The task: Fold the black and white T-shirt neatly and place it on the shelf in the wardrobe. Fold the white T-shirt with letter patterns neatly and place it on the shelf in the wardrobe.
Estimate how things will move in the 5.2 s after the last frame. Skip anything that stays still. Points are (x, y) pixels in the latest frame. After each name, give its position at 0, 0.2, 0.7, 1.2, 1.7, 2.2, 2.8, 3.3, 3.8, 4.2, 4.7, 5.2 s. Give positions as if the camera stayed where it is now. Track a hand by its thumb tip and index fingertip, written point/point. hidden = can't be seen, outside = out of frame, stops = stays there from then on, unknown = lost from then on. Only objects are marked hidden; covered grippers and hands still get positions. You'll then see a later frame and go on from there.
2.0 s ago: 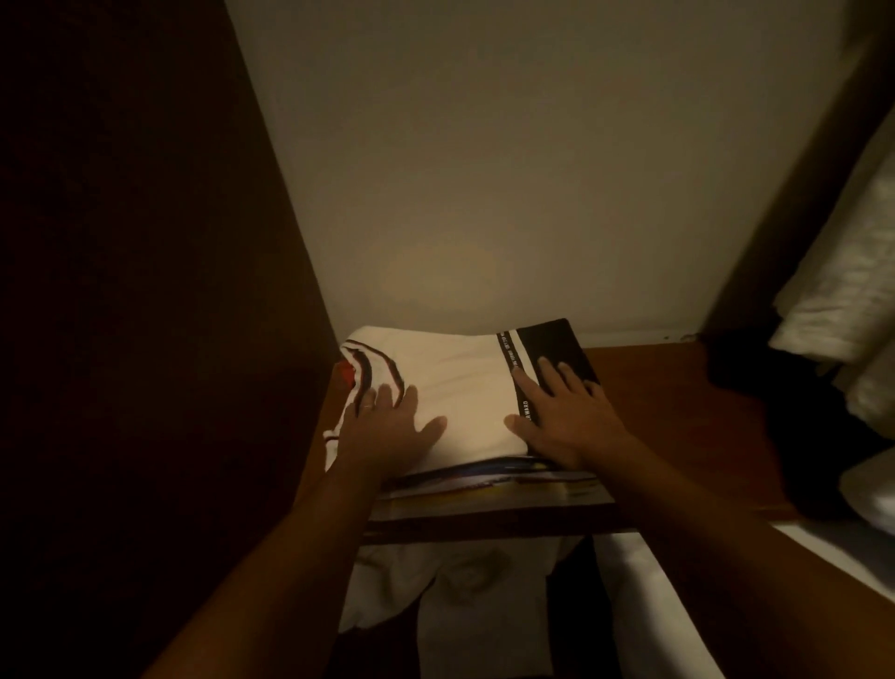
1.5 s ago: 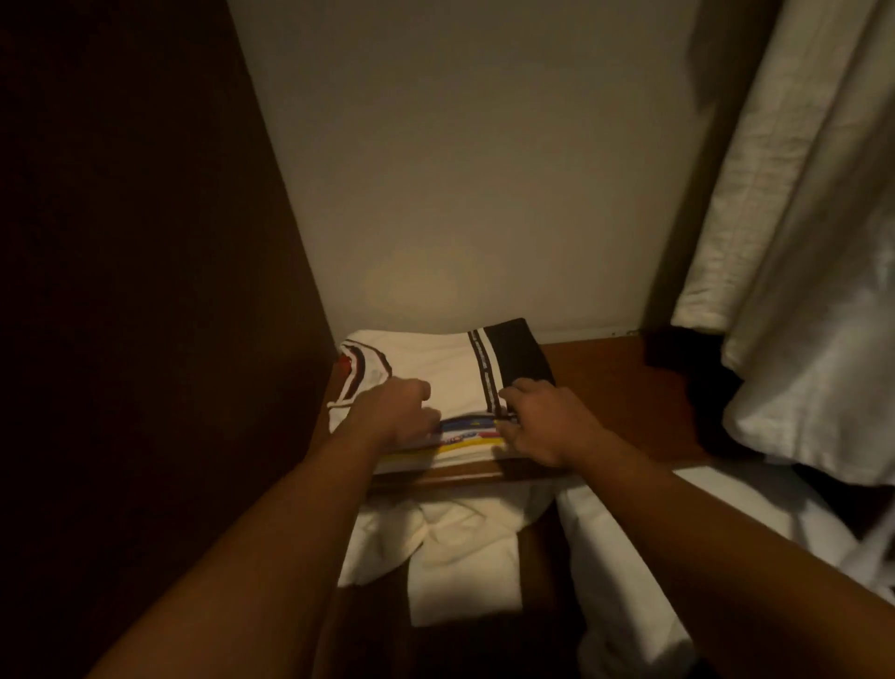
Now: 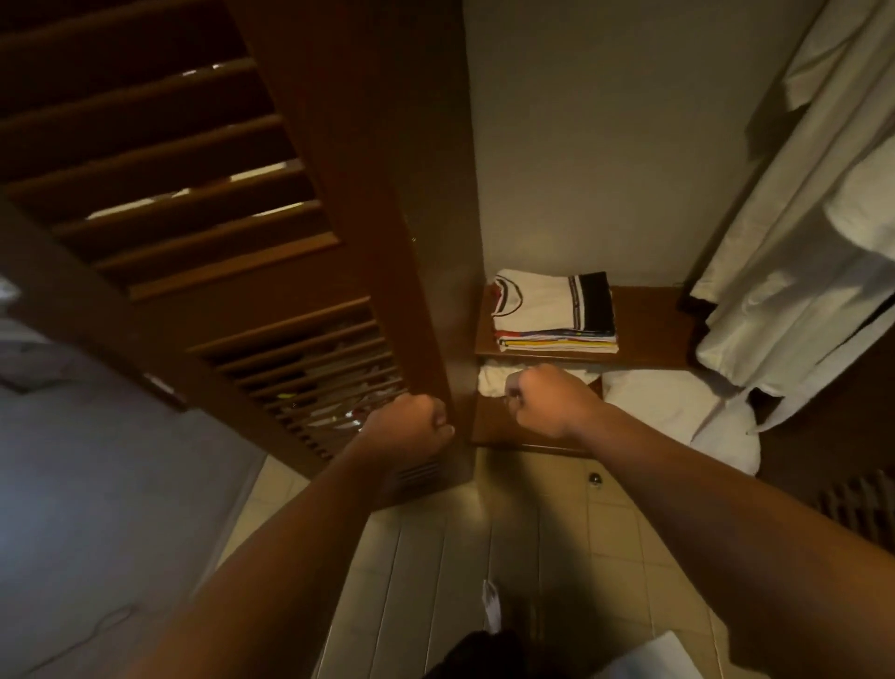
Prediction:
left hand: (452, 426)/(441, 429) (387, 455)/(380, 461) (147, 517)/(150, 517) outside outside outside outside outside outside outside outside outside
right hand: (511, 403)/(510, 405) (445, 425)/(449, 433) (201, 464)/(214, 465) outside/(9, 516) outside outside outside outside outside outside outside outside

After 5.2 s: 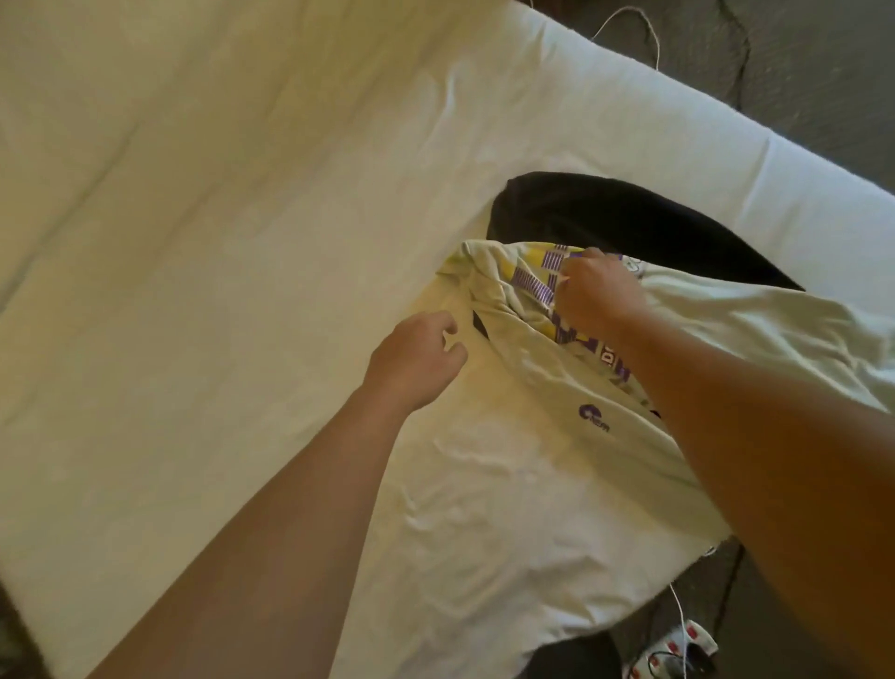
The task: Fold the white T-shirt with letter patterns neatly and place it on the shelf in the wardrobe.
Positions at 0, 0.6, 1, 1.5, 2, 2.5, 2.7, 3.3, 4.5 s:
white T-shirt with purple letters: (657, 343) (655, 367) (588, 497) outside hidden hidden hidden hidden hidden
left hand: (462, 343)/(455, 328) (443, 369)/(438, 364) (398, 540)/(388, 520) outside unknown
right hand: (569, 287)/(568, 282) (552, 324)/(570, 310) (463, 503)/(485, 478) unknown

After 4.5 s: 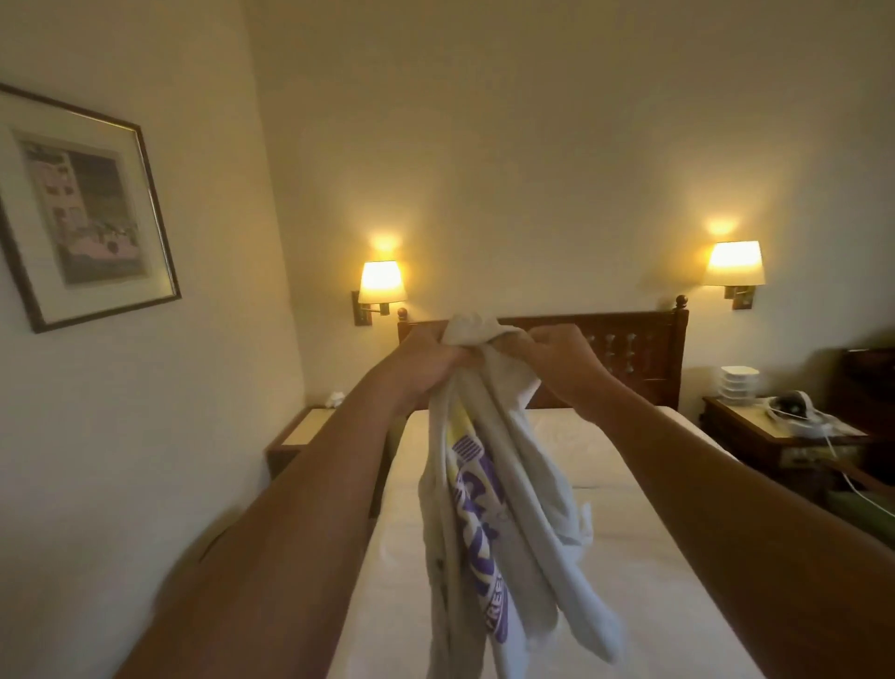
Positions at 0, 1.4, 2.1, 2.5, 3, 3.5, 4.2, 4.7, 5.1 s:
white T-shirt with purple letters: (501, 497) (514, 516) (478, 496) (520, 563) (547, 537) (504, 575) (548, 678) (548, 620) (528, 411)
left hand: (487, 350)/(484, 338) (475, 330)/(487, 357) (420, 308)/(444, 338) (506, 445)/(481, 419) (486, 420)/(493, 429) (445, 424)/(450, 435) (423, 556)/(424, 574) (441, 551)/(429, 561) unknown
right hand: (493, 338)/(523, 366) (507, 372)/(480, 387) (538, 421)/(534, 439) (499, 402)/(514, 417) (567, 425)/(572, 426) (604, 491)/(602, 496) (691, 620)/(669, 614) (653, 537)/(654, 546) (624, 366)/(613, 368)

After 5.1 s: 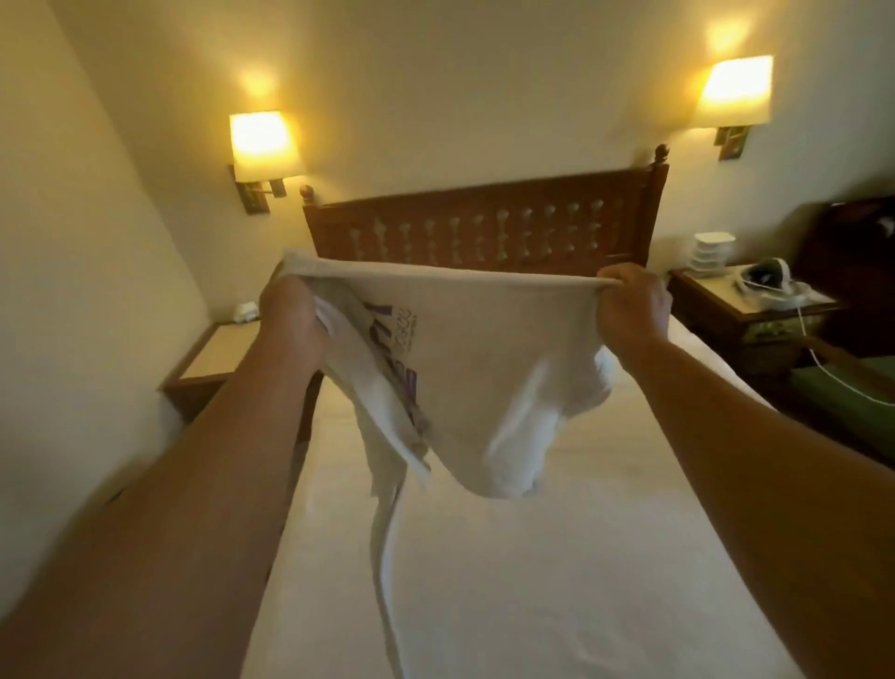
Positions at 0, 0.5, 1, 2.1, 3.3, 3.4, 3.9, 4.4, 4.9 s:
white T-shirt with purple letters: (454, 364) (475, 461) outside outside outside outside outside outside outside
right hand: (613, 280)/(593, 281) (630, 496)/(603, 471) outside outside outside outside outside outside outside

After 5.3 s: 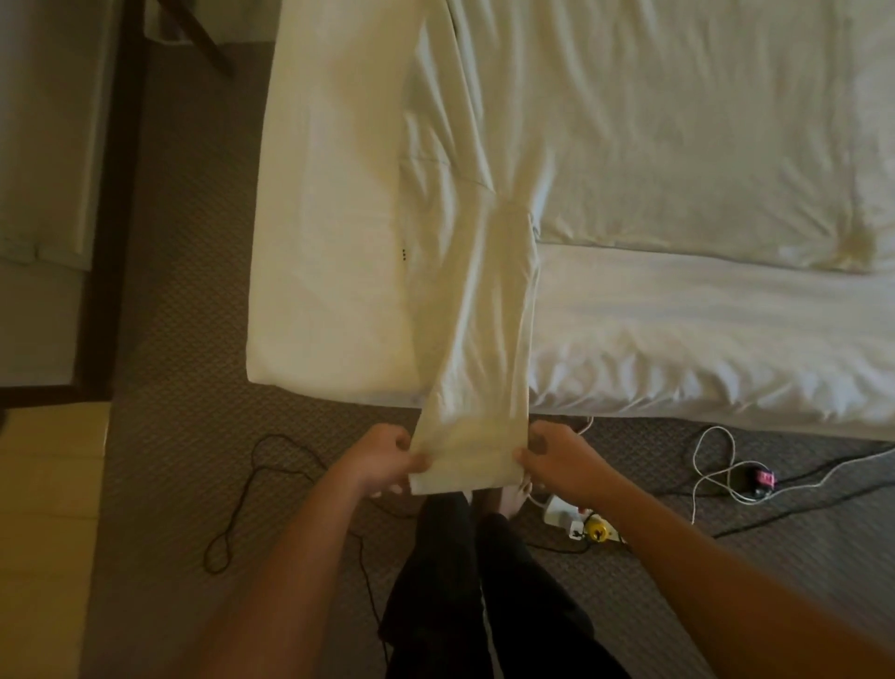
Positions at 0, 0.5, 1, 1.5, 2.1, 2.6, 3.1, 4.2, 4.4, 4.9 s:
white T-shirt with purple letters: (643, 105) (646, 114) (641, 93) (627, 59) (584, 30) (551, 8) (559, 35) outside (576, 30) (592, 55)
left hand: (428, 461)/(417, 464) (418, 315)/(419, 325) (409, 258)/(403, 283) (415, 97)/(422, 130) (420, 62)/(417, 82) (372, 41)/(374, 61) (382, 45)/(394, 60) (390, 90)/(386, 106) (345, 96)/(345, 101) (411, 182)/(392, 198)
right hand: (521, 454)/(521, 460) (520, 325)/(527, 335) (539, 280)/(542, 296) (501, 106)/(498, 120) outside outside outside outside (475, 58)/(480, 40) (521, 237)/(528, 259)

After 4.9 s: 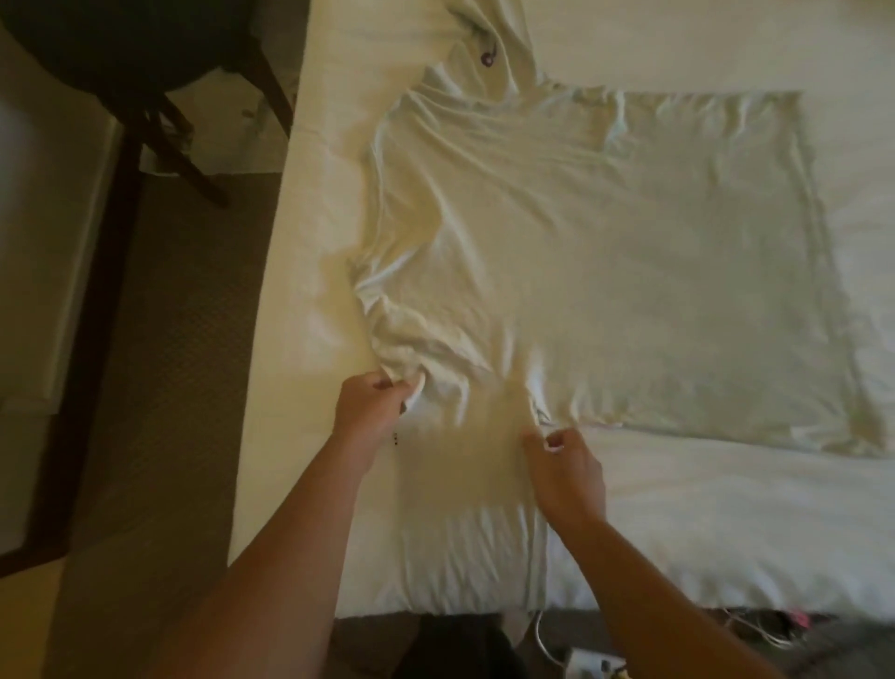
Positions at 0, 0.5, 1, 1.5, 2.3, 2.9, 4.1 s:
white T-shirt with purple letters: (594, 259) (606, 276) (599, 280) (616, 268) (674, 239) (653, 240) (624, 199)
left hand: (414, 376)/(396, 401) (428, 476)/(431, 489) (419, 556)/(420, 570) (460, 483)/(439, 469) (547, 432)/(534, 424) (518, 407)/(525, 396) (527, 223)/(521, 236)
right hand: (534, 432)/(541, 451) (534, 503)/(529, 519) (540, 545)/(544, 554) (671, 499)/(671, 511) (882, 432)/(888, 412) (808, 419)/(787, 407) (776, 240)/(766, 244)

